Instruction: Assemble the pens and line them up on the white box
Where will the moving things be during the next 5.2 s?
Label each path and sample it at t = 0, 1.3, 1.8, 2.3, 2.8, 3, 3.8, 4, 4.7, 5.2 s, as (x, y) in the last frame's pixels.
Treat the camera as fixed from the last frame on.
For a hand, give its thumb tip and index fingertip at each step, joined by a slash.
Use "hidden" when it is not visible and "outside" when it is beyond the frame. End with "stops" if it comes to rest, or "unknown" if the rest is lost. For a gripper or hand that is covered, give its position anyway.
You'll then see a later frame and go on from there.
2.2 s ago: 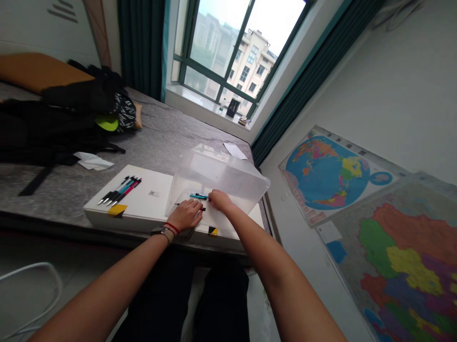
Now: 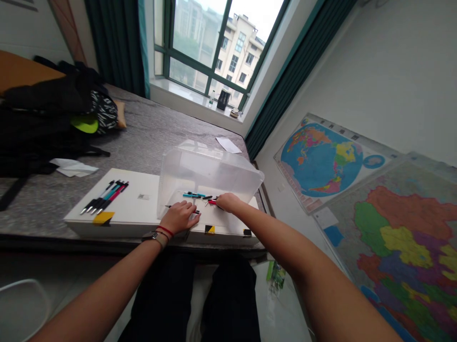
red pen with black grip: (185, 209) (187, 207) (187, 208) (194, 207) (196, 208) (197, 207) (195, 209) (196, 208) (196, 207) (197, 205)
left hand: (198, 215)/(194, 214) (198, 211)/(200, 208) (197, 212)/(199, 209) (199, 212)/(202, 208) (200, 212)/(202, 208) (200, 212)/(202, 208) (200, 212)/(202, 209) (200, 212)/(202, 208) (200, 211)/(202, 209) (197, 192)/(198, 187)
right hand: (219, 205)/(219, 206) (205, 211)/(204, 212) (202, 210)/(202, 208) (205, 205)/(204, 213) (205, 208)/(204, 213) (205, 209)/(204, 210) (205, 209)/(205, 206) (205, 208)/(205, 211) (205, 209)/(203, 211) (213, 197)/(210, 207)

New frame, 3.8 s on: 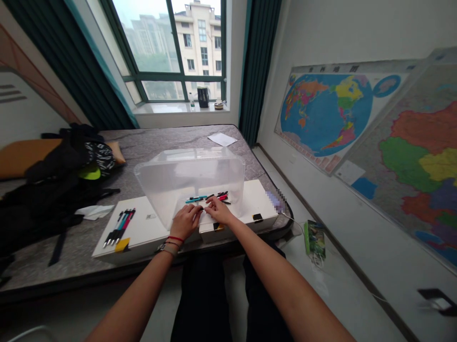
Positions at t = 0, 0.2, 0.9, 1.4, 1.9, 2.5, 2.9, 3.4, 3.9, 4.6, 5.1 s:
left hand: (201, 212)/(203, 208) (201, 212)/(203, 208) (201, 212)/(203, 208) (188, 195)/(191, 190) (178, 175)/(199, 173) (196, 210)/(201, 201) (199, 205)/(201, 205) (200, 207)/(203, 205) (200, 208)/(204, 205) (219, 210)/(210, 213) (215, 210)/(205, 214)
right hand: (205, 208)/(206, 205) (206, 207)/(207, 210) (205, 208)/(205, 209) (208, 194)/(210, 204) (197, 227)/(205, 233) (214, 206)/(211, 206) (213, 205)/(211, 203) (208, 204)/(207, 203) (210, 200)/(210, 205) (217, 193)/(215, 200) (215, 196)/(216, 201)

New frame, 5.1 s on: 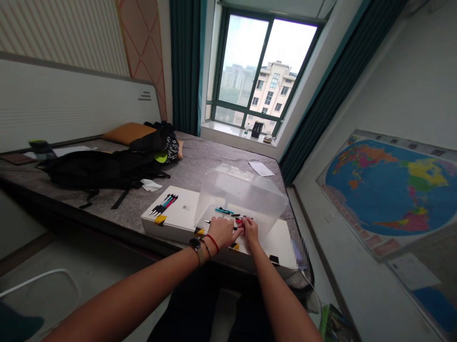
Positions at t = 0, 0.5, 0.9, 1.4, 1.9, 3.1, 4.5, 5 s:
red pen with black grip: (220, 224) (163, 200) (175, 199) (179, 204) (175, 207) (174, 205) (169, 206) (169, 206)
left hand: (241, 229)/(230, 228) (174, 201)/(173, 203) (181, 199)/(178, 197) (183, 202)/(180, 203) (175, 208)/(171, 209) (175, 204)/(170, 205) (190, 213)/(207, 205) (226, 217)/(222, 222)

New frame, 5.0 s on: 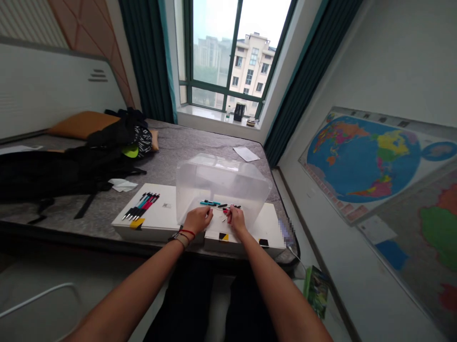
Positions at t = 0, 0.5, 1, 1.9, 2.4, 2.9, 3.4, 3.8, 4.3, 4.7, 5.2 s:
left hand: (212, 210)/(209, 216) (208, 211)/(208, 214) (206, 209)/(207, 213) (205, 208)/(207, 206) (206, 209)/(209, 204) (206, 209)/(209, 204) (206, 208)/(208, 204) (206, 208)/(207, 205) (205, 208)/(207, 205) (207, 209)/(209, 205) (208, 210)/(211, 207)
right hand: (232, 206)/(227, 216) (209, 204)/(209, 203) (210, 201)/(210, 199) (232, 205)/(229, 204) (225, 208)/(224, 209) (218, 218)/(218, 214) (227, 208)/(226, 208) (223, 209)/(222, 209) (220, 212)/(220, 213) (216, 208)/(215, 207) (209, 209)/(207, 209)

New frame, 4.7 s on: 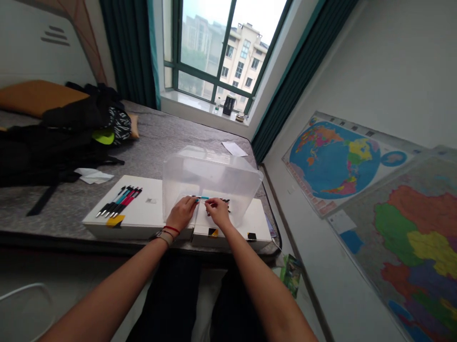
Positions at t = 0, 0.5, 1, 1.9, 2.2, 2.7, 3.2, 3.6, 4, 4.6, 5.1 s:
right hand: (207, 204)/(205, 202) (200, 204)/(198, 204) (210, 190)/(210, 189) (219, 210)/(218, 206) (216, 206)/(215, 206) (214, 206)/(211, 203) (214, 203)/(215, 202) (215, 203)/(214, 202) (214, 202)/(213, 203) (211, 204)/(211, 203) (210, 204)/(208, 203)

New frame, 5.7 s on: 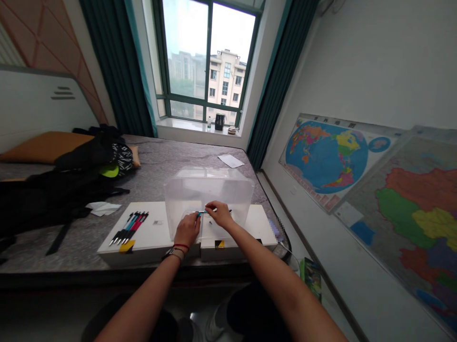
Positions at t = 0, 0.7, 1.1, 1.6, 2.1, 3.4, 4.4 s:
right hand: (207, 209)/(205, 207) (203, 211)/(200, 206) (226, 214)/(224, 210) (218, 216)/(215, 216) (210, 213)/(208, 212) (227, 208)/(224, 206) (225, 208)/(224, 207)

